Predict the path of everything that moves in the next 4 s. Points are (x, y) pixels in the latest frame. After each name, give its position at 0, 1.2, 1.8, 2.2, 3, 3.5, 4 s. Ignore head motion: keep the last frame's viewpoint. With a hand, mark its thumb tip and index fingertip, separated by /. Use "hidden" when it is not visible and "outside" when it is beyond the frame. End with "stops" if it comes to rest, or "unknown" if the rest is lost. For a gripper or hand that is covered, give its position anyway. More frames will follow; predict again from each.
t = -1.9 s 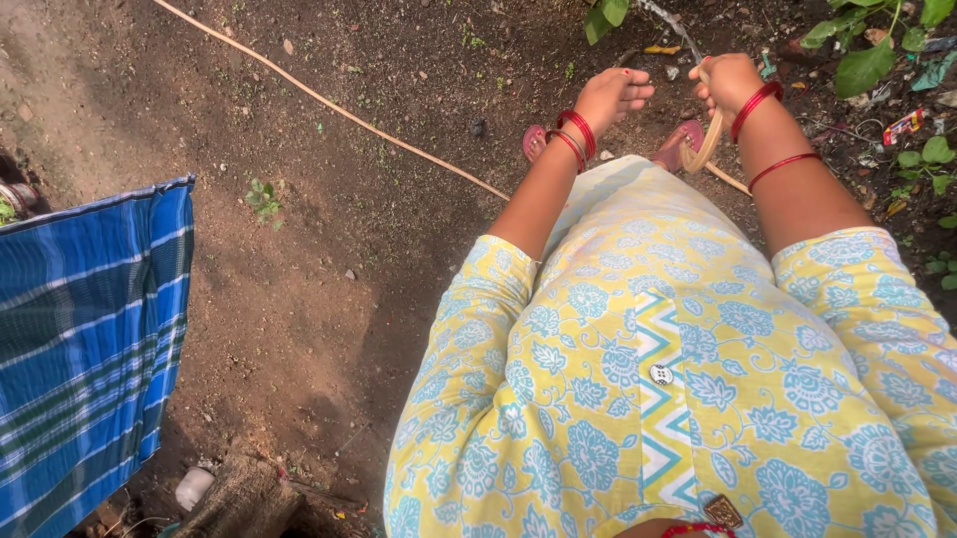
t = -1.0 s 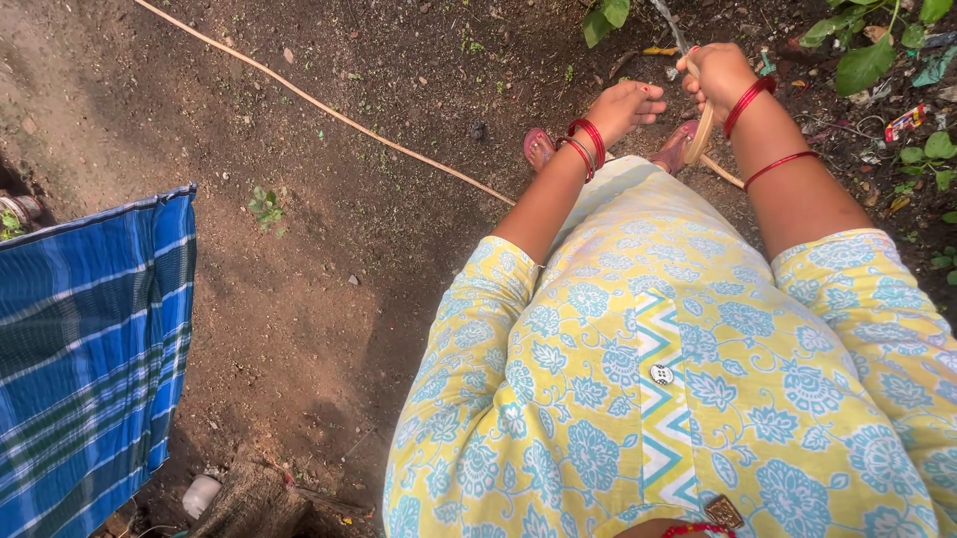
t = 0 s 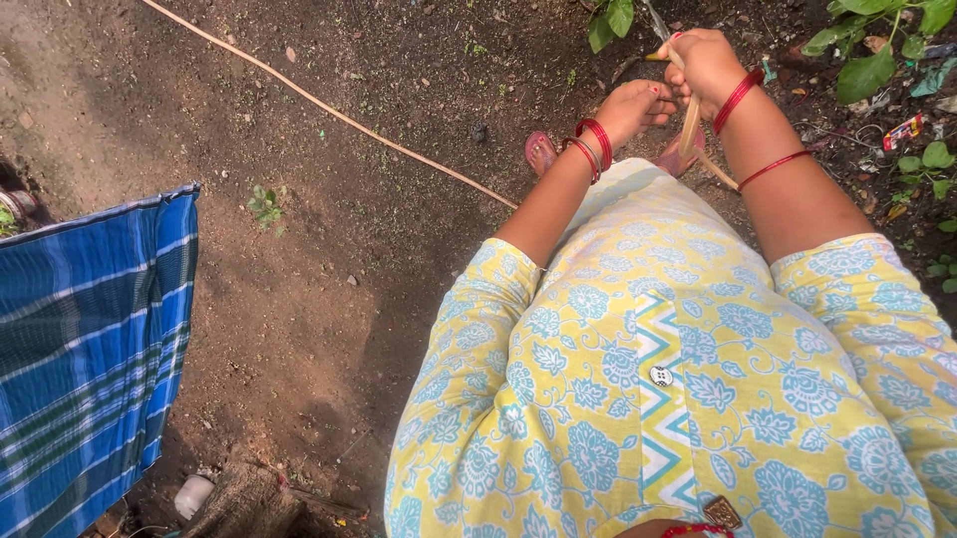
beige garden hose: (692, 114) (711, 120) (706, 121) (706, 121) (710, 100) (709, 106) (725, 91)
left hand: (656, 86)/(671, 97) (662, 94)/(678, 99) (665, 96)/(680, 101) (668, 97)/(683, 103) (702, 120)/(704, 124) (699, 124)/(700, 131) (716, 108)/(717, 114)
right hand: (675, 39)/(661, 54) (701, 51)/(688, 67) (698, 51)/(683, 70) (702, 51)/(686, 68) (720, 24)/(702, 40) (715, 36)/(698, 49) (740, 7)/(725, 22)

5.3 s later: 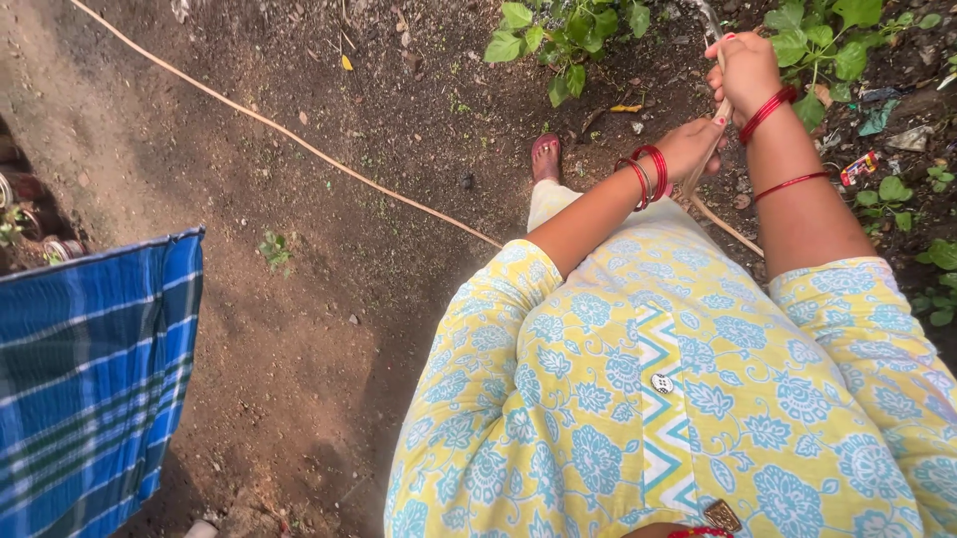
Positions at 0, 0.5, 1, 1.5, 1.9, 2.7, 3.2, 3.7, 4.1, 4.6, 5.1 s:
beige garden hose: (724, 114) (709, 121) (701, 122) (705, 126) (702, 130) (706, 121) (698, 130) (687, 144) (685, 149) (690, 140) (687, 141)
left hand: (722, 119)/(724, 143) (708, 128)/(707, 153) (698, 129)/(696, 152) (701, 133)/(695, 160) (701, 134)/(692, 164) (701, 130)/(692, 159) (694, 135)/(685, 164) (687, 149)/(678, 174) (684, 152)/(677, 181) (690, 145)/(681, 173) (686, 144)/(678, 173)
right hand: (730, 40)/(711, 52) (719, 55)/(702, 63) (721, 50)/(706, 60) (727, 59)/(711, 64) (725, 65)/(708, 71) (727, 52)/(711, 55) (718, 68)/(707, 71) (696, 92)/(684, 93) (696, 98)/(681, 104) (704, 83)/(689, 89) (700, 86)/(685, 90)

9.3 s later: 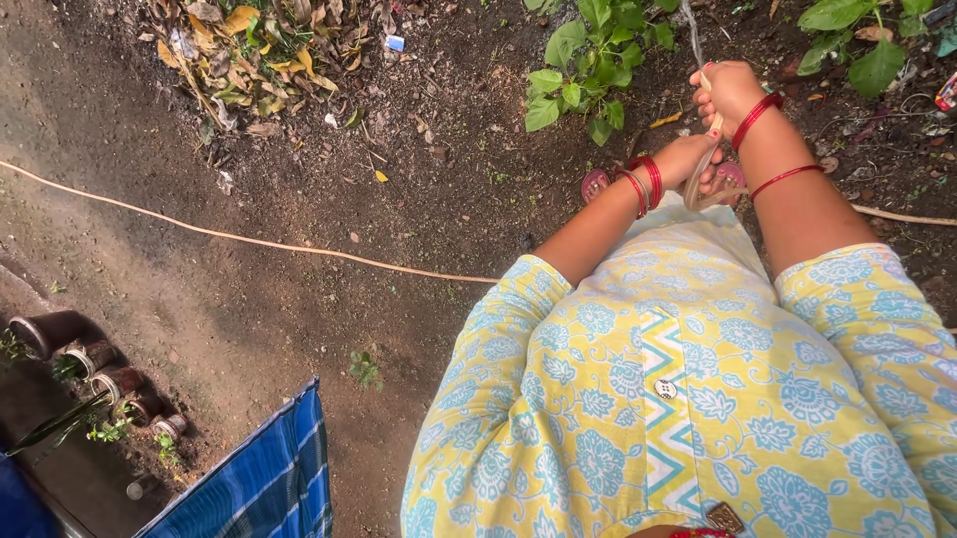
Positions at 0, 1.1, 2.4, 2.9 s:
beige garden hose: (715, 127) (716, 135) (737, 103) (762, 84)
left hand: (716, 131)/(718, 159) (718, 137)/(717, 166) (741, 102)/(745, 131) (768, 81)/(780, 106)
right hand: (705, 69)/(694, 81) (707, 86)/(695, 96) (710, 42)/(703, 56) (734, 23)/(721, 39)

